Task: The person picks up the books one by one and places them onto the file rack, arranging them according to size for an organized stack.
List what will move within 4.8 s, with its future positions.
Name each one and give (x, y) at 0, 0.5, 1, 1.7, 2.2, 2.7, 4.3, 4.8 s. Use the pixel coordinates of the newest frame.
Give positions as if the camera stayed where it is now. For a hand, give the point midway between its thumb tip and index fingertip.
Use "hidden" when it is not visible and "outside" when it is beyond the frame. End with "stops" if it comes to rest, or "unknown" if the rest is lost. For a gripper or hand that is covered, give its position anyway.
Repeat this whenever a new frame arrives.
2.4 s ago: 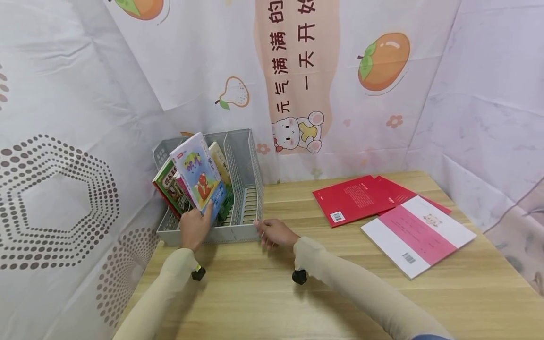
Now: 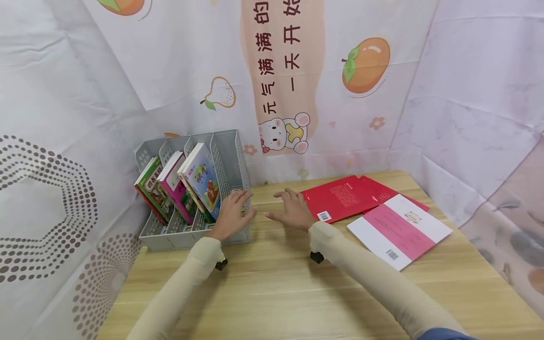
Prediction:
left hand: (259, 201) (276, 204) (289, 209) (299, 216) (304, 219) (308, 222) (309, 227) (312, 226)
right hand: (275, 206) (292, 202) (306, 204) (327, 212) (351, 215) (374, 217) unknown

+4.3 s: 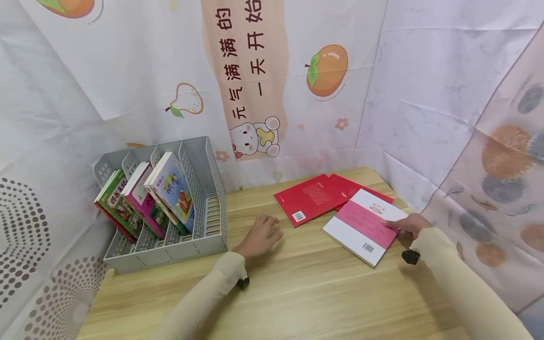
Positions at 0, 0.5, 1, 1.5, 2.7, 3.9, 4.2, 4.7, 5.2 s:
pink and white book: hidden (366, 226) (365, 224) (355, 210) (314, 196) (266, 185) (259, 184) (243, 179) (224, 178)
left hand: (286, 228) (288, 227) (286, 227) (285, 227) (301, 225) (264, 216) (256, 218) (243, 212) (227, 208)

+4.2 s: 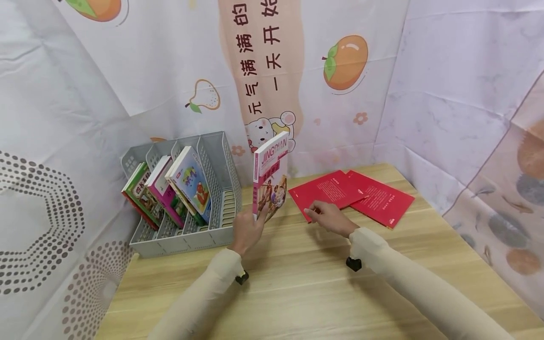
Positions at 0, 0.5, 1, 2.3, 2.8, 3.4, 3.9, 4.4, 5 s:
pink and white book: (271, 179) (256, 173) (239, 173) (206, 173) (197, 176) (197, 178) (201, 177) (205, 178) (208, 182)
left hand: (269, 213) (256, 206) (241, 202) (214, 205) (206, 208) (205, 213) (209, 210) (210, 205) (208, 194)
right hand: (313, 216) (303, 215) (296, 215) (275, 220) (262, 227) (238, 232) stops

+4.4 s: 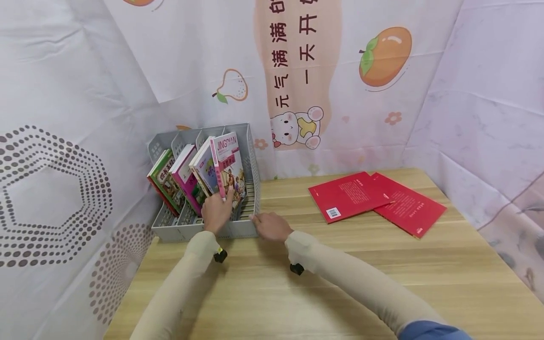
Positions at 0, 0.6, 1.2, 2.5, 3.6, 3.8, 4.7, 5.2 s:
left hand: (231, 197) (231, 186) (236, 189) (236, 189) (277, 192) (282, 193) (306, 203) (318, 213)
right hand: (257, 225) (258, 226) (258, 228) (269, 224) (290, 210) (299, 208) (328, 206) (349, 204)

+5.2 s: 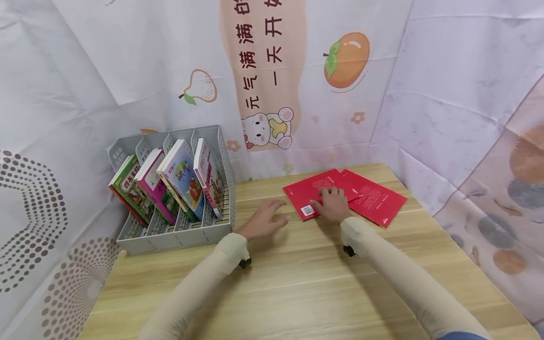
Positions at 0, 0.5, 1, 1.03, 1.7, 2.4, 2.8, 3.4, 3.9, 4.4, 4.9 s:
thin red book: (320, 193) (320, 193) (321, 193) (321, 193) (324, 192) (320, 190) (314, 184) (292, 171) (280, 176) (275, 174) (265, 170)
left hand: (293, 212) (303, 220) (307, 226) (307, 226) (306, 228) (296, 215) (296, 212) (285, 204) (282, 203) (278, 200) (268, 199)
right hand: (322, 200) (346, 197) (354, 197) (355, 197) (353, 194) (348, 190) (335, 184) (327, 179) (327, 190) (317, 197) (312, 198)

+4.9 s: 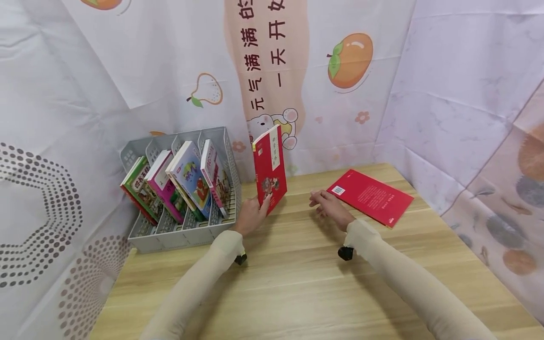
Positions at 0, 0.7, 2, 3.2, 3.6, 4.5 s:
thin red book: (269, 170) (250, 168) (218, 167) (205, 171) (202, 173) (196, 176)
left hand: (273, 198) (256, 197) (232, 197) (221, 205) (218, 207) (212, 210)
right hand: (316, 197) (304, 200) (280, 208) (249, 222) (238, 224) (238, 225)

